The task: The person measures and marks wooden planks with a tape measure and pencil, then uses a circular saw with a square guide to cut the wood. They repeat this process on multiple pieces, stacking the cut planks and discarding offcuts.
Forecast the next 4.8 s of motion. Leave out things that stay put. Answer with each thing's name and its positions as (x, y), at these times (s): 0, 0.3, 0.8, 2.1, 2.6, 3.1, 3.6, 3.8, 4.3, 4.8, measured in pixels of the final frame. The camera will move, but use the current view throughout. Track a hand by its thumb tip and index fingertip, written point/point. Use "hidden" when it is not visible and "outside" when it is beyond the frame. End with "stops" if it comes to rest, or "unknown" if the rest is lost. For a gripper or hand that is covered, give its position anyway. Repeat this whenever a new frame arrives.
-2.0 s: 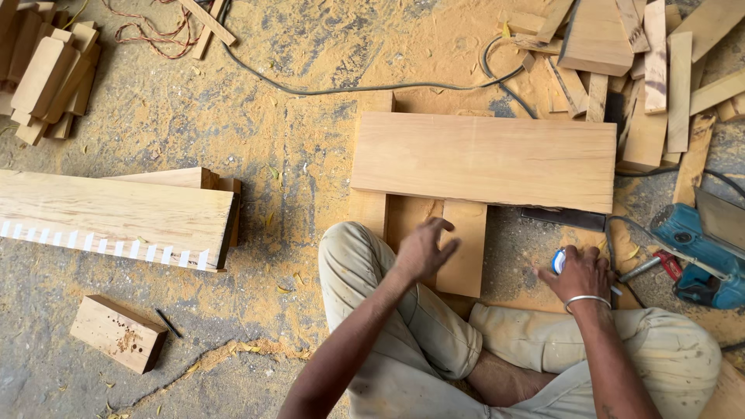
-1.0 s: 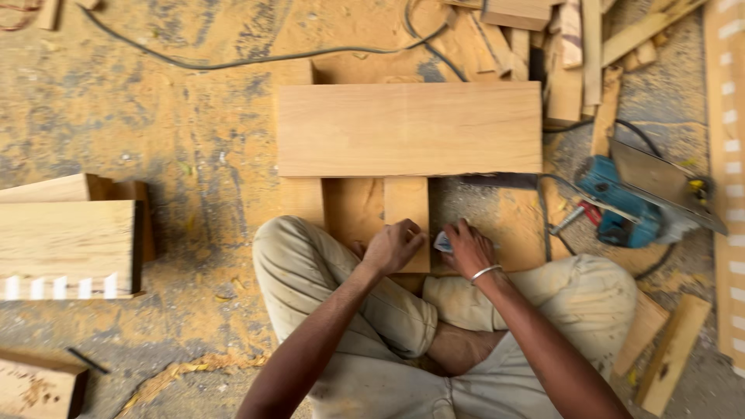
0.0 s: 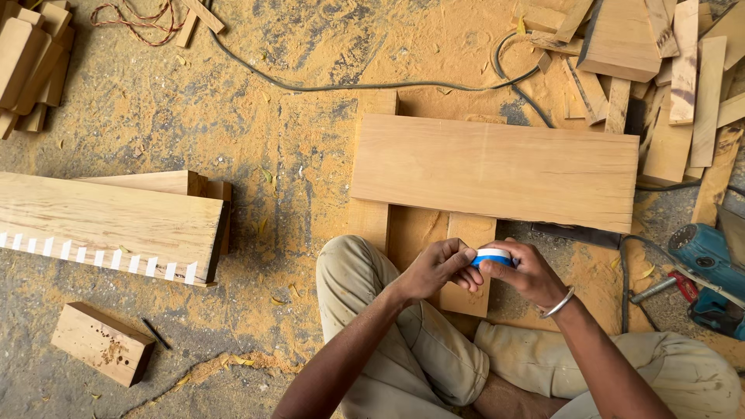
blue and white tape measure: (492, 258) (492, 250) (574, 202) hidden hidden (561, 190) stops
blue pen: hidden hidden hidden (543, 155) (528, 164) (517, 176) (500, 172) stops
left hand: (468, 247)/(471, 263) (434, 239)/(437, 248) (351, 181)/(344, 195) (542, 242)/(550, 207) (545, 242)/(540, 215) (544, 244)/(535, 223) (543, 244)/(537, 217) (546, 245)/(538, 218) (544, 245)/(537, 220) (544, 250)/(536, 223)
right hand: (482, 267)/(474, 267) (482, 258)/(483, 254) (552, 207)/(570, 206) (542, 162)/(552, 134) (519, 168)/(517, 161) (489, 176)/(486, 181) (480, 176)/(479, 176) stops

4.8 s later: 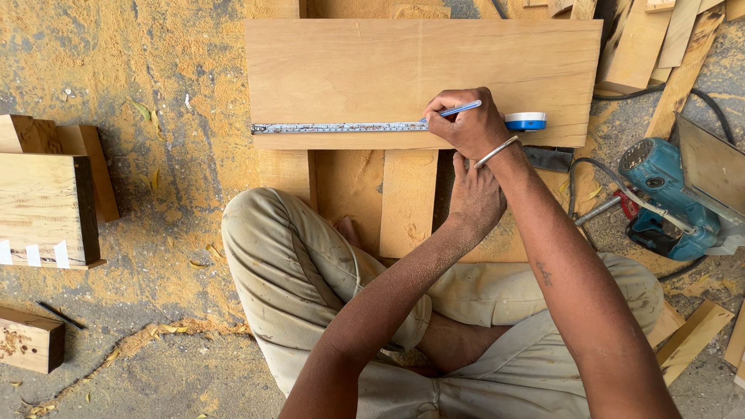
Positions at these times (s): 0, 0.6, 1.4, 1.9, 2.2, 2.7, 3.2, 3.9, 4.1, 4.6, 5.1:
wide light wooden plank: (421, 84) (421, 84) (421, 84) (421, 84) (421, 84) (419, 109) (415, 101) (421, 97) stops
blue and white tape measure: (525, 121) (525, 121) (525, 119) (524, 124) (520, 153) hidden hidden hidden hidden (543, 257) (543, 257)
blue pen: (453, 111) (452, 109) (538, 121) (535, 127) (537, 164) (518, 242) (504, 254) (485, 269) (483, 250) (472, 183) (317, 92)
black metal try square: (545, 158) (545, 158) (545, 158) (545, 158) (545, 158) (545, 158) (529, 169) (540, 244) (539, 249) (546, 227) (530, 223)
left hand: (502, 192)/(495, 161) (502, 192)/(498, 157) (499, 180)/(519, 134) (501, 182)/(520, 135) (441, 181)/(471, 144) (348, 142)/(314, 113) (296, 105)/(248, 95) (336, 164)/(310, 139) (397, 266)/(394, 229) (473, 266)/(482, 244) (490, 265)/(495, 242)
right hand: (429, 116)/(430, 118) (429, 114)/(430, 117) (502, 116)/(530, 105) (501, 118)/(529, 120) (504, 147)/(523, 157) (500, 235)/(519, 235) (544, 186)/(555, 162) (484, 275)/(492, 252) (479, 266)/(495, 241) (470, 172)/(452, 182) (297, 105)/(304, 104)

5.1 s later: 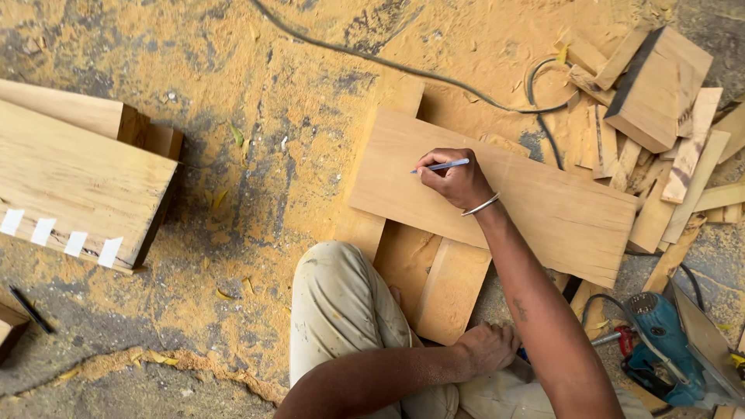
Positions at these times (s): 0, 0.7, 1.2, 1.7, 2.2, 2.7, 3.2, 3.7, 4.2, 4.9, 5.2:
blue pen: (441, 166) (521, 196) (410, 159) (418, 157) (417, 158) (426, 157) (425, 153) (430, 155) (433, 152) (644, 295) outside
black metal try square: (547, 326) (545, 328) (569, 280) (569, 283) (567, 289) (570, 291) (570, 292) (568, 293) (567, 292) (562, 357) (578, 410)
left hand: (501, 353)/(509, 334) (495, 352)/(501, 334) (500, 351)/(505, 338) (502, 353)/(504, 343) (504, 355)/(515, 342) (507, 356)/(520, 345) (505, 358)/(520, 348) (502, 362)/(518, 350) (498, 362)/(514, 349) (493, 385)/(512, 353) (540, 414)/(536, 410)
right hand: (421, 170)/(423, 170) (493, 192)/(494, 192) (388, 166)/(391, 168) (395, 163)/(397, 166) (396, 161)/(397, 163) (400, 157)/(402, 160) (402, 152)/(403, 155) (407, 152)/(407, 156) (412, 148)/(411, 152) (616, 274)/(602, 265) outside/(652, 384)

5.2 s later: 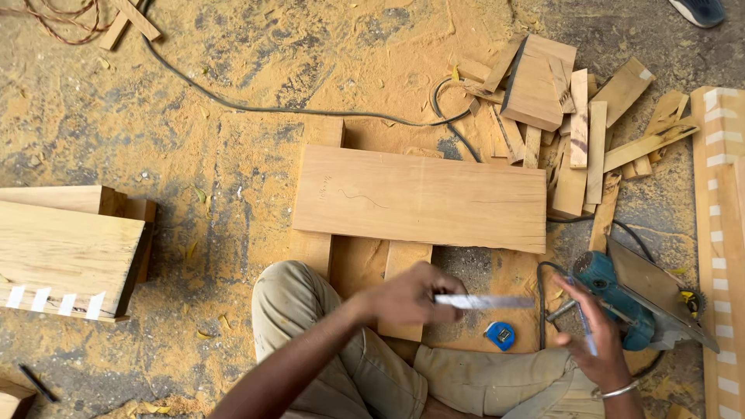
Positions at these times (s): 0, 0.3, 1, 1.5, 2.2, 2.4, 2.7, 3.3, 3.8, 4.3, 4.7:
blue pen: (584, 322) (462, 307) (413, 252) (421, 247) (423, 249) (424, 249) (461, 210) (431, 146) (436, 203) (456, 220) (438, 200)
black metal try square: (480, 301) (441, 239) (412, 178) (411, 178) (413, 177) (413, 177) (409, 184) stops
left hand: (456, 318)/(458, 319) (406, 195)/(386, 199) (398, 141)/(375, 129) (396, 144)/(377, 121) (394, 146)/(373, 125) (393, 147)/(370, 127) (394, 146)/(372, 125) (391, 147)/(369, 127) (391, 147)/(369, 128) (391, 146)/(372, 125) (391, 145)/(374, 124)
right hand: (557, 327)/(561, 277) (433, 301)/(455, 271) (397, 250)/(418, 234) (406, 247)/(424, 232) (407, 248)/(424, 235) (410, 246)/(424, 235) (452, 205)/(456, 201) (421, 145)/(422, 143) (425, 203)/(426, 210) (440, 223)/(441, 224) (425, 207)/(431, 223)

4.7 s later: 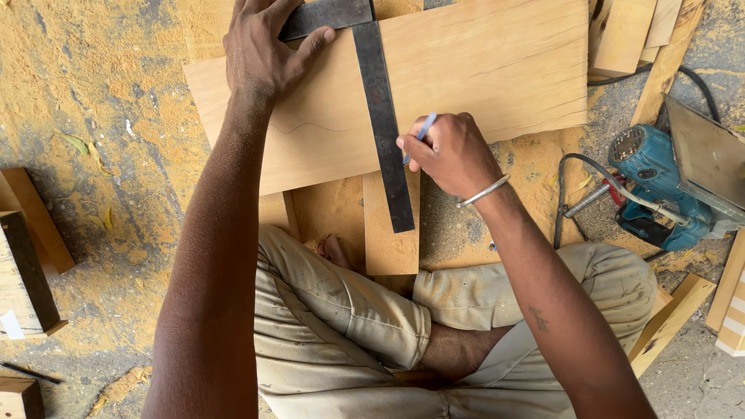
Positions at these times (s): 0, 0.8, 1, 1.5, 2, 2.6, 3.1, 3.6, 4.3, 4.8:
wide light wooden plank: (390, 88) (390, 88) (390, 88) (400, 88) (443, 110) (439, 101) (423, 95) stops
blue pen: (420, 136) (454, 211) (445, 221) (464, 218) stops
black metal try square: (380, 100) (379, 99) (378, 94) (381, 105) (426, 123) (419, 111) (415, 107) (405, 112) (403, 112) (416, 118)
teal circular saw: (673, 182) (673, 182) (673, 182) (673, 182) (673, 182) (673, 182) (673, 182) (673, 182) (688, 161) outside
left hand: (336, 35)/outside (338, 38)/(298, 5) (338, 30)/outside (342, 35)/(300, 4) (399, 47)/(366, 11) (386, 44)/(349, 14) (380, 28)/(342, 4) (378, 36)/(340, 11) (376, 37)/(338, 12) (385, 42)/(352, 11)
right hand: (405, 140)/(417, 161) (431, 212)/(432, 206) (442, 232)/(452, 188) (473, 116)/(471, 116) (509, 142)/(506, 131) (517, 131)/(511, 119) (528, 170)/(521, 167) (639, 209)/(635, 174) (681, 229)/(667, 172) outside

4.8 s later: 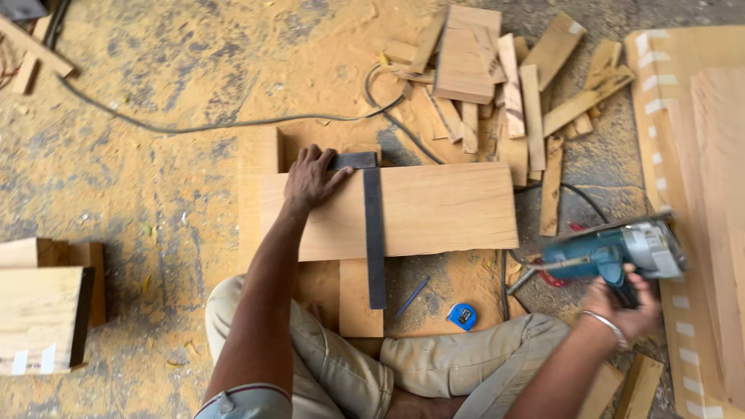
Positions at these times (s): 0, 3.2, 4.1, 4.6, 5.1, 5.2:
black metal try square: (374, 219) hidden hidden (384, 195) stops
teal circular saw: (608, 253) (397, 265) (392, 263) (391, 262) (390, 249) (388, 247)
right hand: (645, 285)/(648, 281) (434, 286)/(435, 291) (428, 278)/(429, 281) (427, 272)/(428, 280) (425, 254)/(426, 270) (424, 251)/(425, 265)

